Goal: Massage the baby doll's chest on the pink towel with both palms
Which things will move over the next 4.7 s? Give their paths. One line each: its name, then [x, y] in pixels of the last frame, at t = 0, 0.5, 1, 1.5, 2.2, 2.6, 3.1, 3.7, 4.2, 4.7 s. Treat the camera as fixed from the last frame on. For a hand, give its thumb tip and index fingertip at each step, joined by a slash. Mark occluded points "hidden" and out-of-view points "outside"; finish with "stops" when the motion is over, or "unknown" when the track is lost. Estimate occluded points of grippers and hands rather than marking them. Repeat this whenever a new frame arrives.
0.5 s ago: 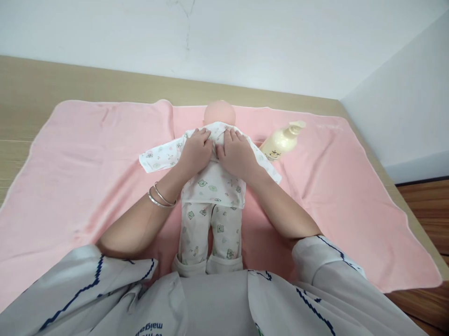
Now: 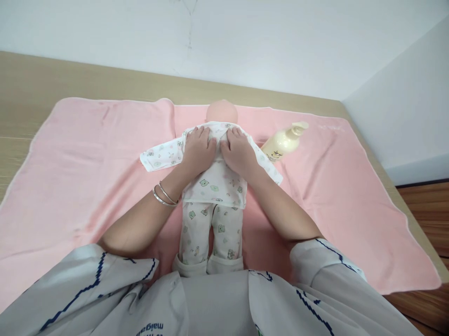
left hand: [212, 138]/[211, 129] [212, 138]/[212, 130] [213, 138]/[213, 129] [216, 143]/[221, 146] [210, 137]/[212, 134] stops

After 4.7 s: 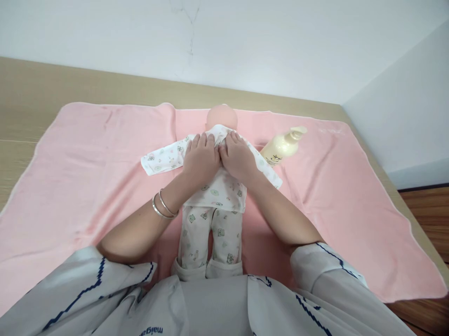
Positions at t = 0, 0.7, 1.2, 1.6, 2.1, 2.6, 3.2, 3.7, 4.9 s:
left hand: [214, 147]/[214, 137] [214, 145]/[213, 138] [207, 138]/[213, 144] [209, 138]/[213, 136] [211, 141]/[211, 134] [212, 145]/[218, 142] [213, 148]/[215, 138] [208, 137]/[214, 142] [209, 139]/[214, 134]
right hand: [222, 145]/[226, 133] [224, 142]/[228, 134] [213, 156]/[219, 138] [222, 143]/[228, 131] [220, 144]/[229, 129] [222, 145]/[231, 131] [226, 140]/[233, 129] [216, 153]/[221, 136] [221, 145]/[225, 130]

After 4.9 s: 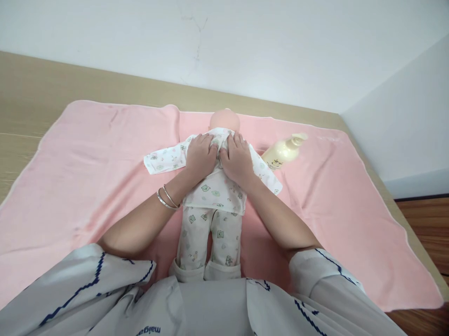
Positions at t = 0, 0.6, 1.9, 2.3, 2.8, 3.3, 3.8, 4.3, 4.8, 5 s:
left hand: [212, 142]/[217, 137] [216, 146]/[216, 138] [212, 145]/[219, 150] [211, 142]/[217, 139] [213, 143]/[215, 137] [205, 141]/[214, 134] [203, 137]/[211, 130] [203, 135]/[211, 128] [214, 142]/[223, 132] [235, 151]/[241, 142]
right hand: [223, 148]/[228, 133] [225, 147]/[232, 132] [219, 157]/[227, 139] [221, 152]/[226, 135] [225, 146]/[233, 132] [218, 153]/[217, 135] [217, 154]/[214, 135] [219, 153]/[213, 131] [231, 147]/[220, 129] [279, 123]/[275, 91]

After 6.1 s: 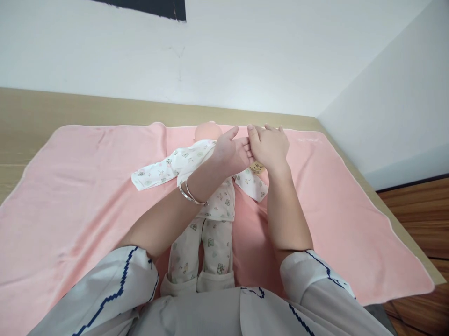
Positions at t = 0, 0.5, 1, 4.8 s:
left hand: [239, 127]/[259, 129] [210, 140]/[230, 143] [208, 134]/[242, 126] [249, 204]/[276, 164]
right hand: [250, 122]/[247, 133] [249, 124]/[247, 135] [220, 142]/[230, 104] unknown

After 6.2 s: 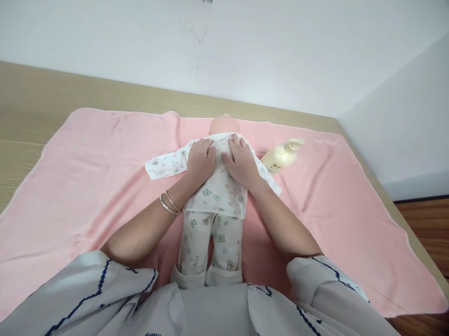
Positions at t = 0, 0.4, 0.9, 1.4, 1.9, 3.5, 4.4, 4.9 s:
left hand: [211, 146]/[217, 145] [210, 145]/[214, 142] [216, 154]/[218, 146] [215, 151]/[216, 145] [209, 144]/[214, 151] unknown
right hand: [223, 154]/[226, 139] [216, 165]/[215, 148] [224, 155]/[230, 140] [227, 150]/[229, 145] [217, 165]/[219, 148] [222, 155]/[228, 147] [222, 155]/[224, 150] [224, 156]/[230, 147]

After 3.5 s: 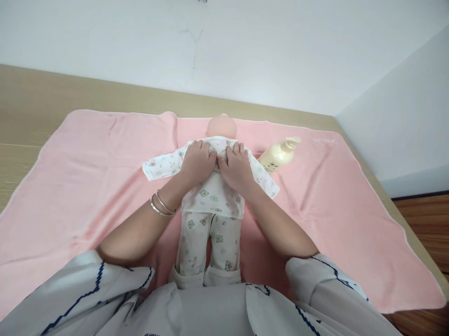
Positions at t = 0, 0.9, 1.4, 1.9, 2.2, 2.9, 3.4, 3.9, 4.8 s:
right hand: [219, 155]/[226, 147] [220, 155]/[222, 150] [221, 156]/[227, 146] [224, 152]/[226, 142] [223, 152]/[228, 140] [223, 150]/[227, 139] [212, 163]/[219, 146] [225, 150]/[231, 143] [222, 153]/[228, 145]

